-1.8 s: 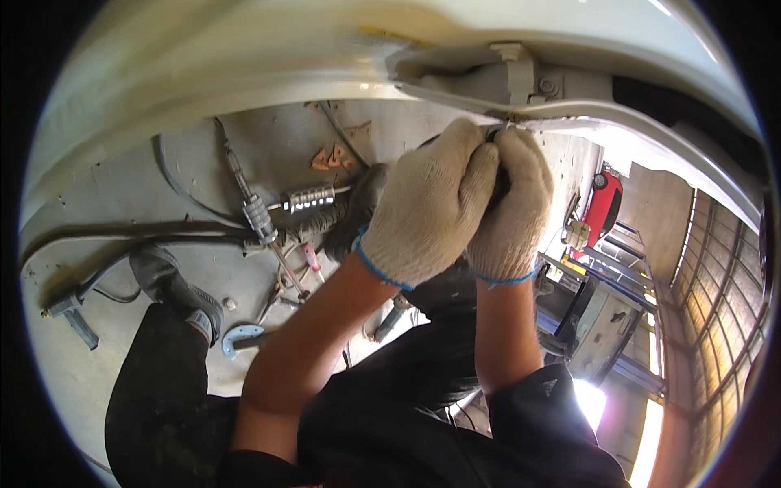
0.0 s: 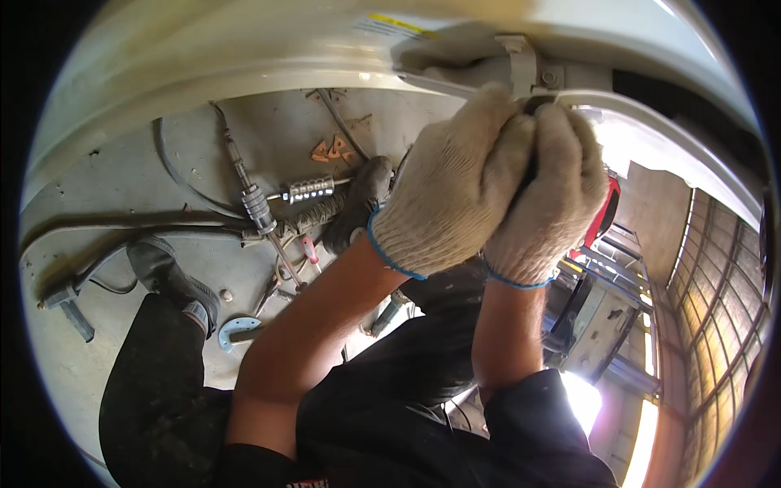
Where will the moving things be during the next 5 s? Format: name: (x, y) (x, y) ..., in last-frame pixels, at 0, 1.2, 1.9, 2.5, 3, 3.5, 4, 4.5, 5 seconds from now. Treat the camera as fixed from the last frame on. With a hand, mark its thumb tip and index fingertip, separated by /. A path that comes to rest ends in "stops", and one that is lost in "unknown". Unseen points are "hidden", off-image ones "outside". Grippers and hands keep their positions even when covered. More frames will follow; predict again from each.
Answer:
flat metal file: (535, 106) (497, 104) (492, 105) (494, 110) (490, 131) (491, 122) (528, 110) (487, 106) (492, 111)
left hand: (513, 124)/(503, 137) (487, 123)/(481, 124) (487, 126)/(471, 135) (492, 127)/(477, 128) (483, 145)/(468, 163) (484, 130)/(473, 150) (524, 125)/(508, 135) (487, 123)/(471, 137) (489, 123)/(472, 136)
right hand: (555, 111)/(526, 104) (512, 115)/(492, 109) (504, 119)/(484, 115) (502, 123)/(488, 118) (507, 135)/(484, 130) (510, 121)/(488, 119) (551, 119)/(525, 113) (509, 113)/(484, 109) (506, 123)/(487, 114)

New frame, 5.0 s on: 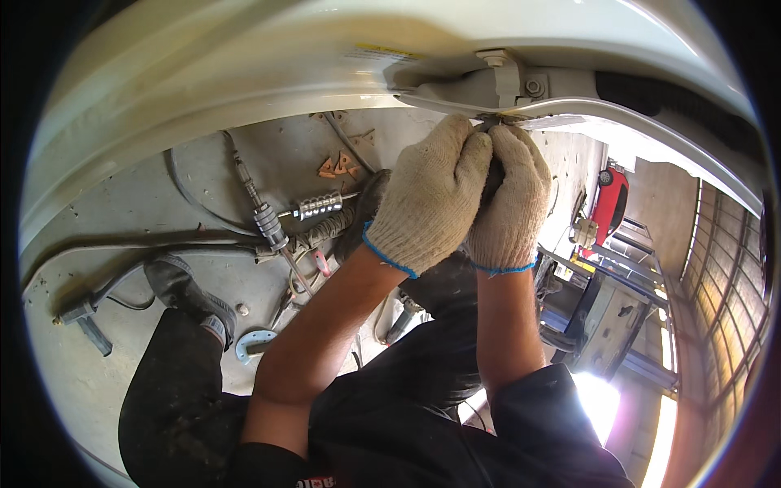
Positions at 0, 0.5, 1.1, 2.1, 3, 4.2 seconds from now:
flat metal file: (484, 124) (540, 136) (463, 253) (453, 254) (451, 260) (439, 119)
left hand: (481, 136)/(468, 149) (530, 164)/(514, 165) (438, 134)/(430, 98) (460, 128)/(448, 95) (442, 149)/(437, 124) (408, 131)/(400, 130)
right hand: (498, 135)/(480, 127) (566, 142)/(542, 142) (459, 257)/(458, 259) (459, 262)/(446, 255) (471, 263)/(467, 249) (475, 108)/(439, 125)

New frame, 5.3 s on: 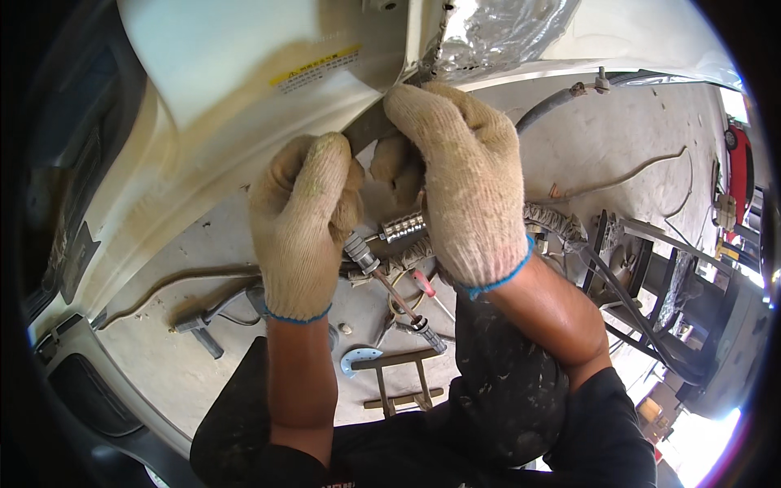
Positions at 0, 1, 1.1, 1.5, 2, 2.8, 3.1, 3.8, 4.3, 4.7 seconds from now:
flat metal file: (367, 126) (369, 119) (365, 125) (383, 127) (420, 148) (446, 87) (444, 90) (434, 105) (424, 105) hidden
left hand: (331, 148)/(344, 156) (323, 137)/(342, 160) (315, 142)/(338, 164) (353, 148)/(364, 180) (403, 156)/(399, 155) (428, 89)/(429, 67) (428, 86)/(424, 69) (426, 93)/(427, 101) (419, 90)/(409, 89) (409, 88)/(388, 97)
right hand: (402, 90)/(376, 137) (400, 86)/(374, 122) (402, 83)/(371, 123) (409, 86)/(389, 132) (436, 128)/(441, 121) (467, 112)/(452, 133) (466, 112)/(448, 135) (450, 126)/(420, 148) (429, 118)/(405, 146) (425, 103)/(404, 127)

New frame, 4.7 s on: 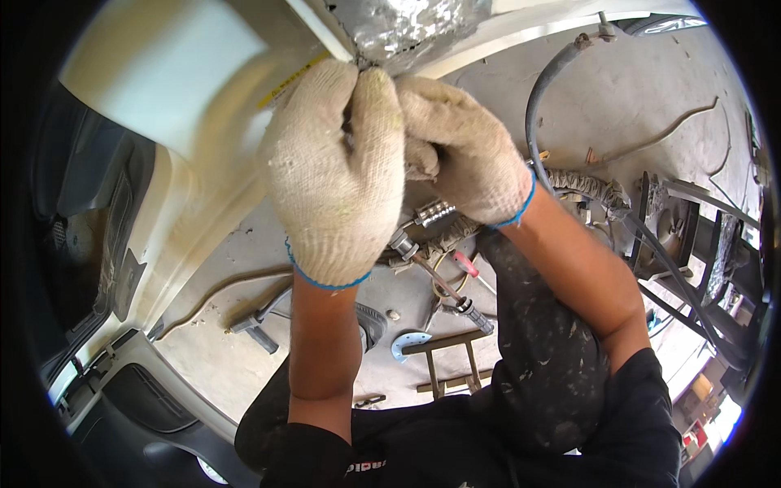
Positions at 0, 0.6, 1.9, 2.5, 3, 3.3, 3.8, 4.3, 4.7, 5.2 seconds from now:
flat metal file: hidden hidden (399, 62) (421, 89) (426, 97) (430, 94) (423, 96) (425, 94) (419, 93) (410, 110)
left hand: (380, 84)/(366, 96) (377, 79)/(367, 85) (362, 83)/(377, 59) (386, 72)/(411, 107) (414, 88)/(401, 63) (391, 63)/(407, 88) (391, 71)/(410, 97) (391, 78)/(406, 98) (405, 108)/(392, 72) (388, 82)/(395, 76)
right hand: (397, 95)/(385, 121) (400, 95)/(390, 126) (414, 92)/(409, 105) (435, 100)/(432, 141) (430, 123)/(418, 145) (430, 110)/(419, 146) (432, 114)/(414, 151) (433, 111)/(410, 144) (428, 118)/(416, 140) (419, 116)/(405, 135)

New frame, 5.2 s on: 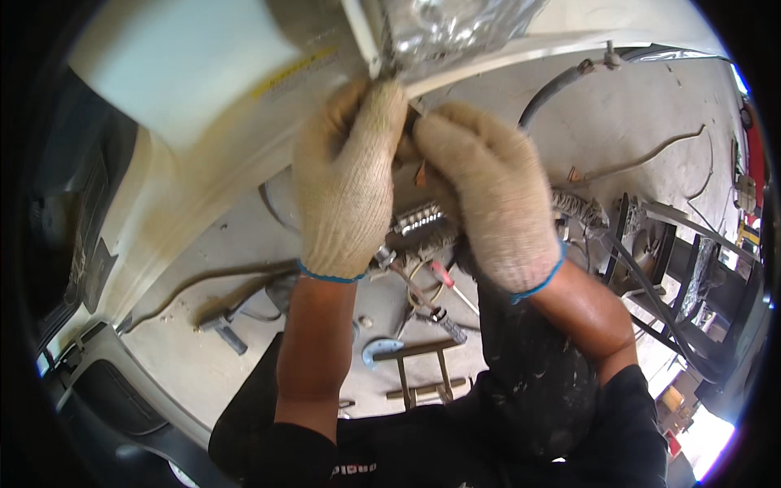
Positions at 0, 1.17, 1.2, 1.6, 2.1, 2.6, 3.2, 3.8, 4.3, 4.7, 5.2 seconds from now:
flat metal file: (414, 112) (404, 105) (405, 109) (483, 146) hidden hidden hidden hidden hidden hidden hidden
long slide hammer with hook tip: (387, 257) (387, 257) (387, 257) (387, 257) (387, 257) (387, 257) (408, 238) (346, 155) (364, 145) (366, 158) (366, 158)
ribbed slide hammer with brass tip: (426, 217) (426, 217) (426, 217) (426, 217) (426, 217) (426, 217) (426, 217) (426, 217) (426, 217) (433, 207) (375, 259)
left hand: (395, 80)/(401, 75) (384, 86)/(398, 99) (385, 91)/(399, 106) (375, 47)/(380, 69) (355, 92)/(355, 123) (401, 282)/(397, 290) (401, 283)/(396, 284) (305, 234)/(300, 231) (299, 160)/(301, 145) (405, 224)/(395, 202) (348, 285)/(340, 275)
right hand: (423, 120)/(404, 138) (423, 119)/(406, 144) (420, 120)/(406, 144) (500, 160)/(491, 180) (524, 286)/(525, 283) (519, 301)/(520, 299) (512, 310)/(512, 307) (506, 315)/(504, 312) (506, 326)/(505, 323) (501, 325)/(499, 321) (548, 304)/(545, 293)

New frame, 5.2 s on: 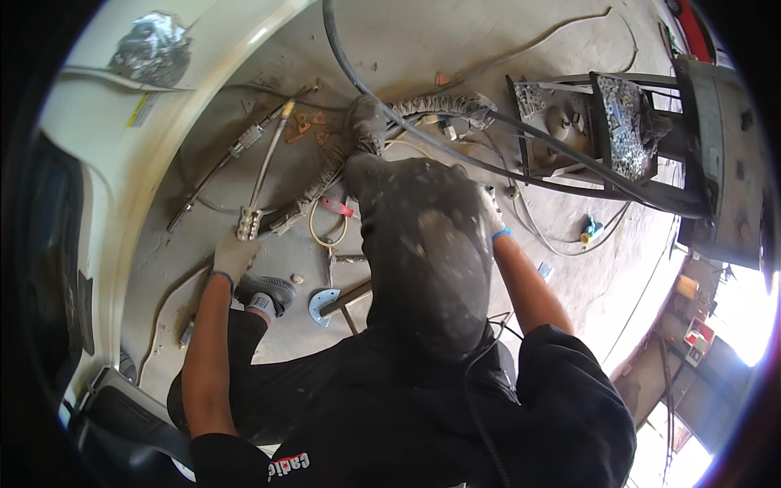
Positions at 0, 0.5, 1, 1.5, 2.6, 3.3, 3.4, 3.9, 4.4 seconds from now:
ribbed slide hammer with brass tip: (253, 210) (244, 350) (374, 425) (395, 373) (350, 273) (303, 376) (319, 392) (332, 338) (311, 294)
black spot welding gun with cable: (188, 335) (188, 335) (188, 335) (188, 335) (200, 320) (163, 346) (158, 330) (134, 259) (280, 333)
left hand: (257, 247)/(251, 242) (295, 371)/(284, 358) (386, 412)/(362, 388) (250, 408)/(241, 403) (219, 335)/(212, 340) (185, 374)/(176, 382) (182, 365)/(171, 373) (151, 352)/(125, 349) (306, 403)/(276, 384)
right hand: (445, 198)/(440, 191) (338, 406)/(315, 351) (364, 403)/(391, 416) (381, 341)/(412, 365) (315, 200)/(330, 242) (267, 328)/(307, 342) (279, 339)/(316, 354) (276, 281)/(257, 257) (265, 243)/(273, 259)

